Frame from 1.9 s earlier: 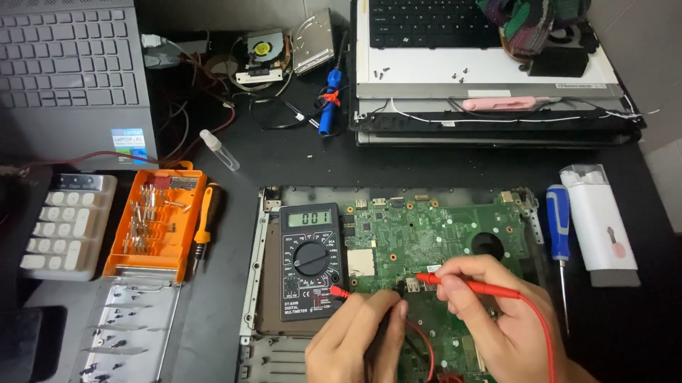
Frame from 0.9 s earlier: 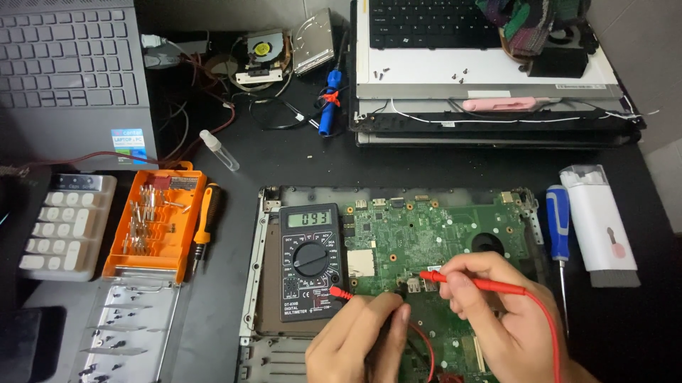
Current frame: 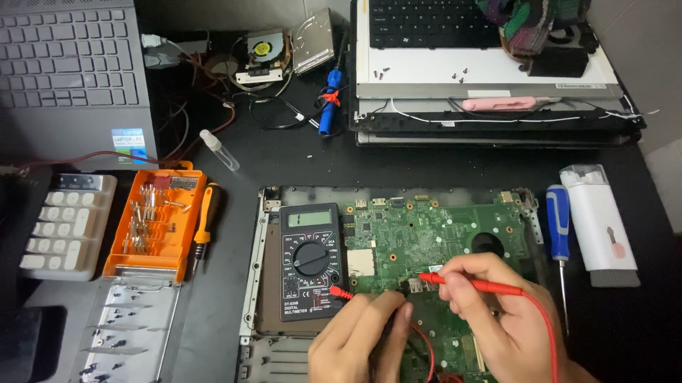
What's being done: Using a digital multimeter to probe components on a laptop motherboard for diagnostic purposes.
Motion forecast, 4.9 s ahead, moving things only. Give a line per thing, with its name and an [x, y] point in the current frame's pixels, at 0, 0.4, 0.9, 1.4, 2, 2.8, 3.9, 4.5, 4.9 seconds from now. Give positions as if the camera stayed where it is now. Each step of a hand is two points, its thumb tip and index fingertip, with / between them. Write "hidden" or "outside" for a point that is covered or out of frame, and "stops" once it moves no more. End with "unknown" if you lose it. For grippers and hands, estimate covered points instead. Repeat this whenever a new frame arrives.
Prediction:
red multimeter probe: [471, 284] [475, 282] [470, 273] [459, 252] [458, 255] [454, 261] stops
right hand: [455, 278]/[441, 280] [460, 278]/[445, 276] [457, 273]/[441, 275] [447, 249]/[434, 259] [445, 253]/[433, 262] [439, 260]/[430, 263] stops

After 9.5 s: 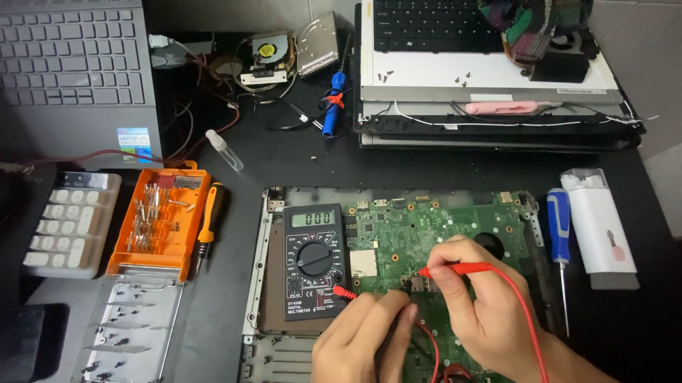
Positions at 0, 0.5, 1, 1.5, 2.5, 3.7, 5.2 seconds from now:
red multimeter probe: [455, 268] [456, 268] [466, 274] [461, 273] [499, 263] [489, 278] [477, 290]
black multimeter probe: [393, 323] [393, 326] [389, 329] [390, 331] [403, 327] [411, 318] [410, 317]
left hand: [411, 304]/[412, 305] [412, 308]/[413, 312] [406, 310]/[410, 314] [409, 308]/[410, 314] [420, 308]/[423, 316] [428, 301]/[434, 304] [427, 301]/[430, 301]
right hand: [440, 266]/[432, 272] [441, 266]/[432, 270] [454, 272]/[438, 272] [444, 272]/[434, 282] [489, 256]/[467, 266] [477, 277]/[460, 273] [460, 291]/[449, 282]

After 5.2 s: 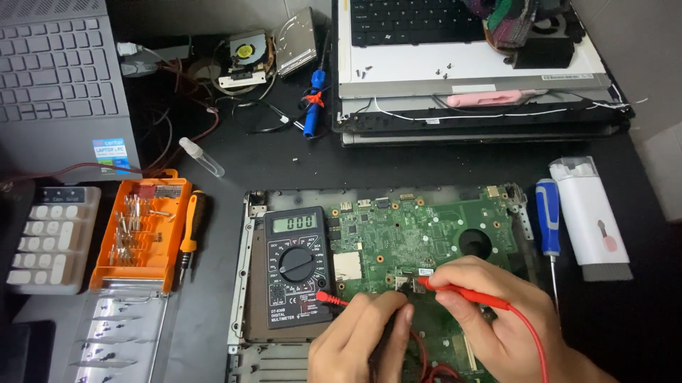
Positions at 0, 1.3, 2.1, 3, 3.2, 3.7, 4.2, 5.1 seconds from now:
red multimeter probe: [460, 292] [487, 290] [464, 274] [492, 280] [494, 287] [490, 292] [488, 292] [484, 293]
black multimeter probe: [390, 323] [386, 327] [357, 334] [385, 327] [392, 328] stops
left hand: [407, 306]/[411, 305] [402, 309]/[407, 310] [373, 315]/[384, 314] [403, 316]/[404, 310] [410, 317]/[410, 309] [412, 318]/[413, 310] stops
right hand: [443, 293]/[433, 284] [466, 283]/[454, 274] [428, 278]/[431, 275] [473, 277]/[448, 254] [472, 268]/[451, 276] [469, 272]/[450, 285] [466, 274]/[448, 285] [461, 277]/[446, 286]

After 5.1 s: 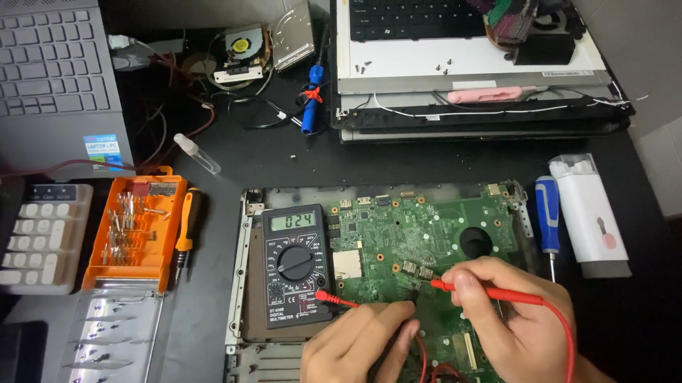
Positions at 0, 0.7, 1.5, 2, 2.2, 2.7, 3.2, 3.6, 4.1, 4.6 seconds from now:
red multimeter probe: [486, 292] [490, 289] [489, 290] [489, 291] [489, 291] [489, 291] [489, 283] [458, 261] [456, 266] [456, 268]
black multimeter probe: [396, 331] [396, 331] [398, 331] [397, 331] [397, 331] [396, 331] [377, 324] stops
left hand: [412, 316]/[415, 315] [414, 317]/[415, 312] [413, 317]/[416, 314] [413, 317]/[416, 314] [412, 316]/[416, 313] [413, 317]/[415, 312] [396, 313]/[398, 307] [392, 307]/[396, 303] stops
right hand: [463, 275]/[447, 285] [468, 272]/[452, 283] [467, 272]/[449, 284] [466, 274]/[449, 285] [466, 275]/[449, 285] [465, 275]/[448, 284] [470, 268]/[448, 275] [440, 256]/[424, 265] [435, 260]/[421, 266] [432, 262]/[422, 267]

